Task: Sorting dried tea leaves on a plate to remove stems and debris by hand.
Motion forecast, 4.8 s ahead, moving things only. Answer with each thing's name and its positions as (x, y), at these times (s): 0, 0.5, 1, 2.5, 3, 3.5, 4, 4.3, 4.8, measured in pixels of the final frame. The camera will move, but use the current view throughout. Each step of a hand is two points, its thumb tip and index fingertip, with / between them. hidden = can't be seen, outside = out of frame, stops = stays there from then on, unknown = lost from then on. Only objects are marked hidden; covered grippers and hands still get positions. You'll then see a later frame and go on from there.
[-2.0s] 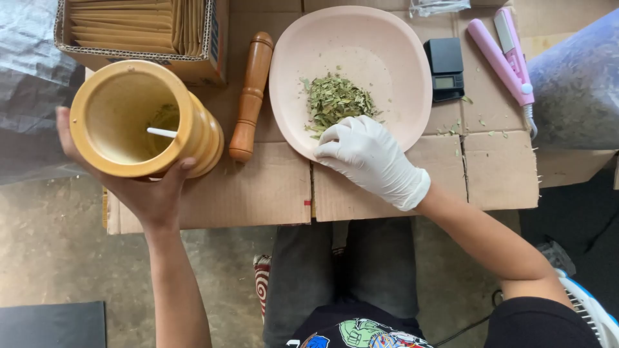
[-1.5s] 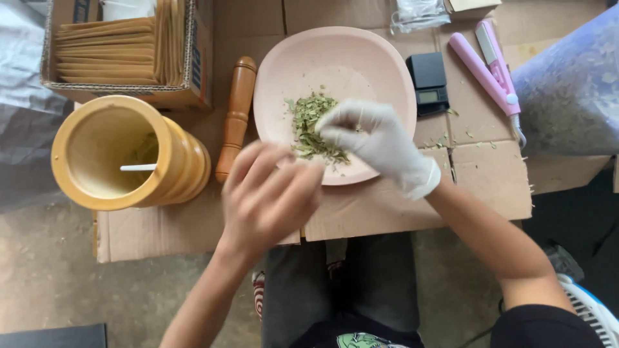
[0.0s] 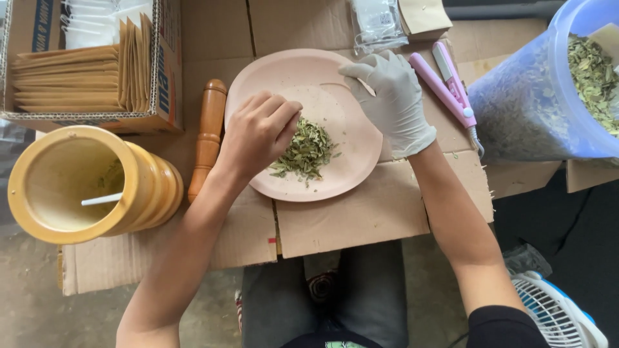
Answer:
left hand: (294, 115)/(296, 111) (294, 110)/(295, 111) (293, 113)/(294, 113) (280, 118)/(290, 107) (267, 104)/(280, 94) (261, 108)/(272, 90) (265, 106)/(274, 88) (268, 106)/(275, 90) (276, 110)/(287, 101)
right hand: (349, 79)/(343, 71) (335, 151)/(342, 144) (339, 141)/(342, 137) (349, 104)/(336, 102) (307, 161)/(294, 138) (315, 134)/(301, 129) (312, 129)/(297, 112) (317, 116)/(305, 102) (321, 146)/(309, 136)

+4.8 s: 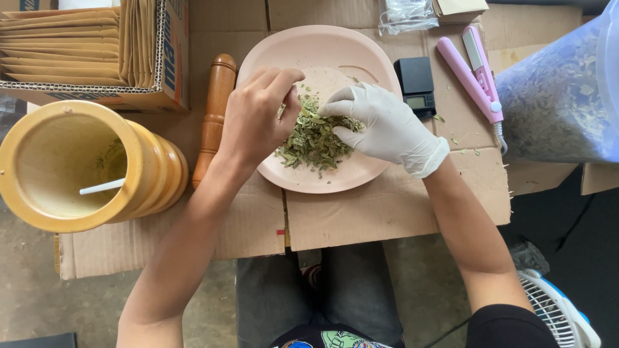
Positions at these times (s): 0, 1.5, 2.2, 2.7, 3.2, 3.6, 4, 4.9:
left hand: (292, 86)/(304, 77) (294, 86)/(307, 79) (294, 86)/(308, 78) (291, 90)/(303, 76) (292, 92)/(303, 76) (273, 79)/(284, 61) (262, 72)/(270, 52) (273, 93)/(275, 87)
right hand: (336, 130)/(324, 118) (329, 123)/(328, 119) (338, 98)/(332, 97) (372, 72)/(362, 55) (359, 64)/(349, 53) (348, 72)/(343, 65) (298, 92)/(300, 94) (307, 96)/(305, 92)

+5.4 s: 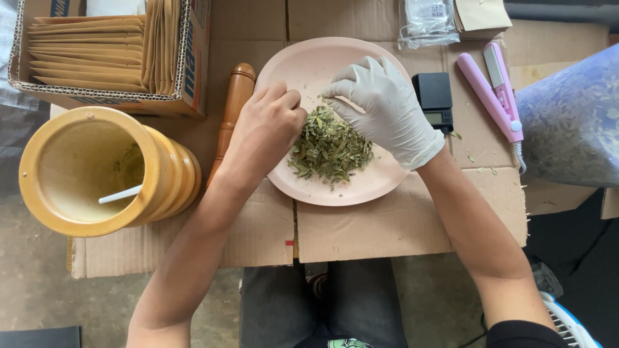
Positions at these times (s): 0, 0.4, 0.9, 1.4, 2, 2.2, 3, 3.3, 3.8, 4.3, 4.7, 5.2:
left hand: (293, 114)/(294, 120) (295, 107)/(296, 104) (304, 107)/(302, 106) (301, 106)/(306, 100) (303, 105)/(310, 99) (306, 104)/(310, 100) (310, 104)/(312, 106) (313, 104)/(314, 106) (317, 106)/(312, 110) (327, 119)/(320, 115) (319, 111)/(317, 115) (324, 108)/(318, 114)
right hand: (334, 102)/(330, 96) (331, 111)/(325, 98) (348, 99)/(349, 97) (387, 67)/(394, 67) (350, 113)/(353, 109) (350, 129)/(350, 123) (341, 126)/(337, 119) (339, 130)/(336, 124) (339, 124)/(332, 117) (342, 110)/(337, 102) (349, 115)/(338, 112) (337, 114)/(338, 109)

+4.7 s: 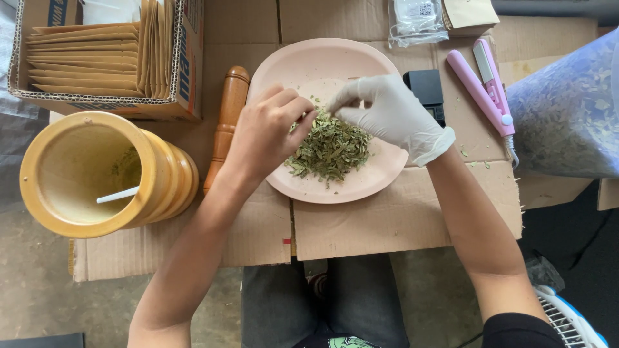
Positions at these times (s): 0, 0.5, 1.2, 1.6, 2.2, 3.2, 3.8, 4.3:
pile of dried green tea leaves: (328, 147) (328, 147) (328, 147) (320, 149) (316, 148) (309, 150) (323, 141) (323, 141)
left hand: (313, 111)/(310, 115) (317, 108)/(312, 115) (311, 109)/(312, 103) (286, 93)/(291, 83) stops
right hand: (342, 114)/(331, 112) (330, 114)/(331, 109) (373, 71)/(373, 67) (309, 127)/(311, 122) (322, 123)/(310, 120) (307, 155)/(308, 144) (338, 108)/(340, 105) (381, 86)/(382, 76)

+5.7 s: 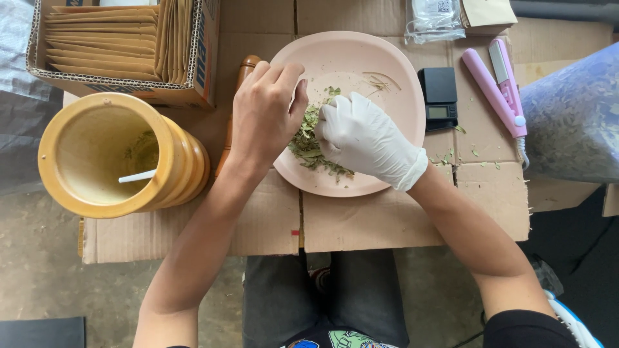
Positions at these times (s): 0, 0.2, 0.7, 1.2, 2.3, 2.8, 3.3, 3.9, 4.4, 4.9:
pile of dried green tea leaves: (317, 140) (317, 140) (317, 140) (335, 140) (333, 135) (333, 135) (333, 135) (326, 132) (328, 135) (323, 138)
left hand: (298, 83)/(299, 76) (299, 83)/(300, 79) (299, 82)/(300, 76) (327, 105)/(324, 99) (319, 92)/(315, 96) (300, 94)/(309, 77) (290, 93)/(299, 86) (311, 96)/(301, 98) (313, 99)/(305, 104) (313, 92)/(303, 98)
right hand: (327, 129)/(331, 131) (319, 134)/(324, 136) (326, 127)/(328, 126) (335, 103)/(356, 109) (383, 86)/(388, 79) (352, 90)/(350, 84) (346, 116)/(348, 108) (350, 147)/(348, 132) (358, 128)/(346, 126) (330, 138)/(323, 118)

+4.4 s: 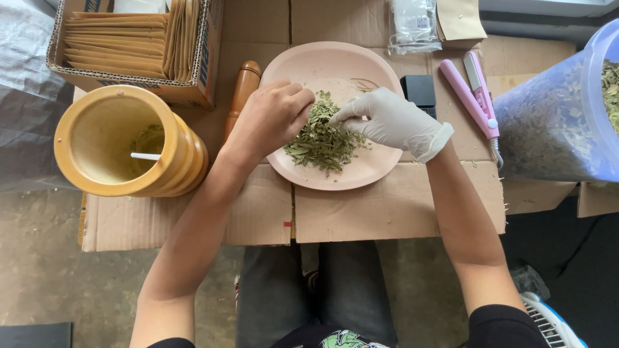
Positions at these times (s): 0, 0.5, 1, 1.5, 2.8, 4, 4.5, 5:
left hand: (310, 106)/(302, 109) (310, 99)/(301, 104) (306, 100)/(303, 103) (307, 99)/(303, 101) (304, 94)/(305, 96) (315, 104)/(317, 104) (333, 118)/(335, 111) (325, 109)/(320, 110)
right hand: (350, 131)/(339, 129) (325, 140)/(318, 122) (355, 109)/(341, 112) (311, 120)/(314, 118) (348, 114)/(341, 109) (346, 125)/(336, 119) (346, 127)/(335, 120) (349, 132)/(341, 127)

